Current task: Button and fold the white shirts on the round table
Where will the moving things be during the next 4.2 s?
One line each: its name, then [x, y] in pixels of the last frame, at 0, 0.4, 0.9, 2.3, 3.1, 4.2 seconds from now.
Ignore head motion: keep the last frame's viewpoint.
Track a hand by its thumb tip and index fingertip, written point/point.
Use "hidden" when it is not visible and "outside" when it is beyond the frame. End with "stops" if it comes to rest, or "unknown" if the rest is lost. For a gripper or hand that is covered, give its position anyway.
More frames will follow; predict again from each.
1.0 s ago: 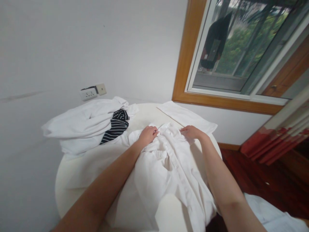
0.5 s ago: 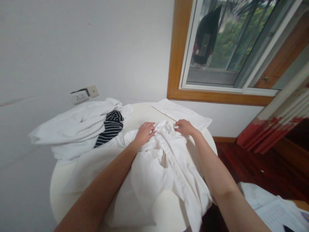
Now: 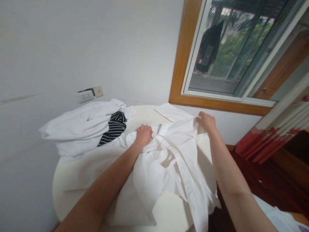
left hand: [152, 131]/[151, 132] [151, 131]/[151, 132] [151, 131]/[151, 132] [150, 132]/[153, 129] [147, 132]/[151, 131] [145, 127]/[143, 126]
right hand: [198, 118]/[199, 116] [206, 116]/[205, 112] [202, 123]/[202, 122] [169, 127]/[163, 125] [160, 129]/[159, 127] [169, 128]/[169, 123]

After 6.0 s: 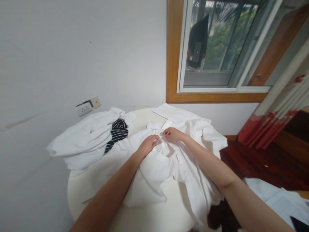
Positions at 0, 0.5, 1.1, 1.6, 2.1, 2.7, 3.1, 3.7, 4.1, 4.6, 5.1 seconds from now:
left hand: [157, 142]/[160, 139] [156, 142]/[157, 144] [156, 142]/[158, 144] [156, 147]/[160, 142] [156, 147]/[156, 143] [158, 147]/[156, 149] [161, 155]/[160, 155] [161, 156]/[162, 154] [161, 155]/[160, 160] [157, 157]/[158, 155] [155, 153]/[162, 147]
right hand: [167, 135]/[163, 135] [164, 138]/[162, 138] [159, 139]/[161, 139] [164, 132]/[165, 135] [164, 132]/[167, 137] [164, 137]/[167, 140] [164, 135]/[166, 138] [163, 138]/[162, 134] [163, 137]/[162, 136] [167, 140]/[161, 137] [166, 142]/[160, 143]

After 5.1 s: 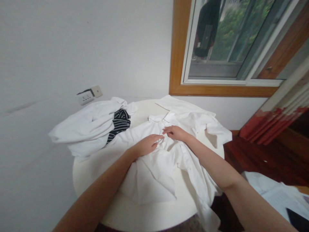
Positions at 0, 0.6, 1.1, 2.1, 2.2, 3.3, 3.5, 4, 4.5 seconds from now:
white button-up shirt: [167, 155] [167, 155] [167, 156] [168, 157] [167, 158] [168, 163] [169, 165] stops
left hand: [158, 144]/[164, 138] [154, 140]/[157, 136] [155, 142]/[159, 135] [156, 141]/[159, 135] [155, 141]/[159, 135] [156, 142]/[159, 135] [156, 141]/[158, 134] [152, 136]/[156, 134] [170, 151]/[172, 141]
right hand: [168, 134]/[162, 134] [168, 140]/[159, 134] [172, 145]/[168, 146] [178, 152]/[174, 149] [174, 151]/[167, 145] [183, 210]/[173, 214] [189, 214]/[180, 225] [208, 224]/outside [176, 138]/[172, 134]

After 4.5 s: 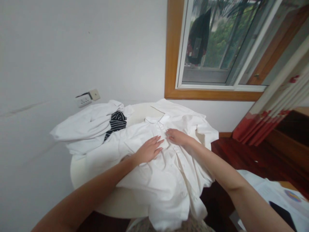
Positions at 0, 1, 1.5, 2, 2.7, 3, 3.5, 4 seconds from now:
left hand: [162, 149]/[164, 140] [155, 154]/[156, 143] [158, 138]/[157, 132] [158, 143]/[156, 133] [158, 143]/[156, 133] [158, 143]/[156, 133] [157, 140]/[156, 132] [156, 132]/[158, 129]
right hand: [169, 138]/[166, 134] [171, 138]/[169, 132] [169, 137]/[168, 131] [163, 133]/[164, 130] [160, 131]/[161, 134] [161, 124]/[161, 126] [160, 129]/[158, 128] [163, 128]/[159, 126]

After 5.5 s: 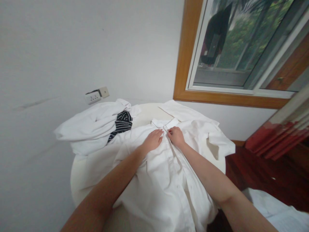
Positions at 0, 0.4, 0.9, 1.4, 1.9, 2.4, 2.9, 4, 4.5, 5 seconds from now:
white button-up shirt: [169, 169] [167, 168] [167, 168] [166, 168] [166, 169] [168, 169] [170, 167] [168, 171] [170, 171] [165, 164]
left hand: [162, 137]/[164, 132] [162, 137]/[165, 134] [163, 138]/[166, 132] [162, 137]/[166, 130] [163, 137]/[165, 131] [164, 138]/[167, 132] [164, 137]/[166, 132] [160, 135]/[159, 129] [161, 125]/[161, 124] [164, 129]/[166, 126]
right hand: [169, 133]/[168, 133] [170, 129]/[169, 130] [169, 130]/[167, 130] [168, 134]/[166, 132] [170, 134]/[169, 132] [180, 127]/[177, 126] [197, 121]/[200, 120] [170, 138]/[166, 134] [171, 126]/[169, 124] [169, 127]/[167, 127]

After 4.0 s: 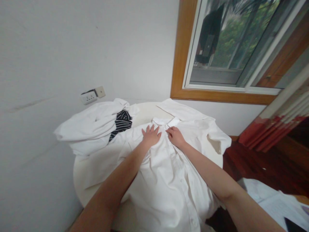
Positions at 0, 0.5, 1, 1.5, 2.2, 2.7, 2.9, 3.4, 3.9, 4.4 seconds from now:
white button-up shirt: [170, 166] [171, 166] [166, 160] [165, 159] stops
left hand: [160, 133]/[159, 127] [161, 123]/[161, 122] [163, 127]/[165, 124] [163, 126]/[164, 125] [164, 125]/[163, 125] [163, 124]/[162, 125] stops
right hand: [170, 135]/[165, 131] [170, 124]/[168, 122] [168, 125]/[166, 125] [165, 128]/[165, 125] [167, 126]/[168, 127] [167, 122]/[166, 122] [165, 124]/[164, 125] stops

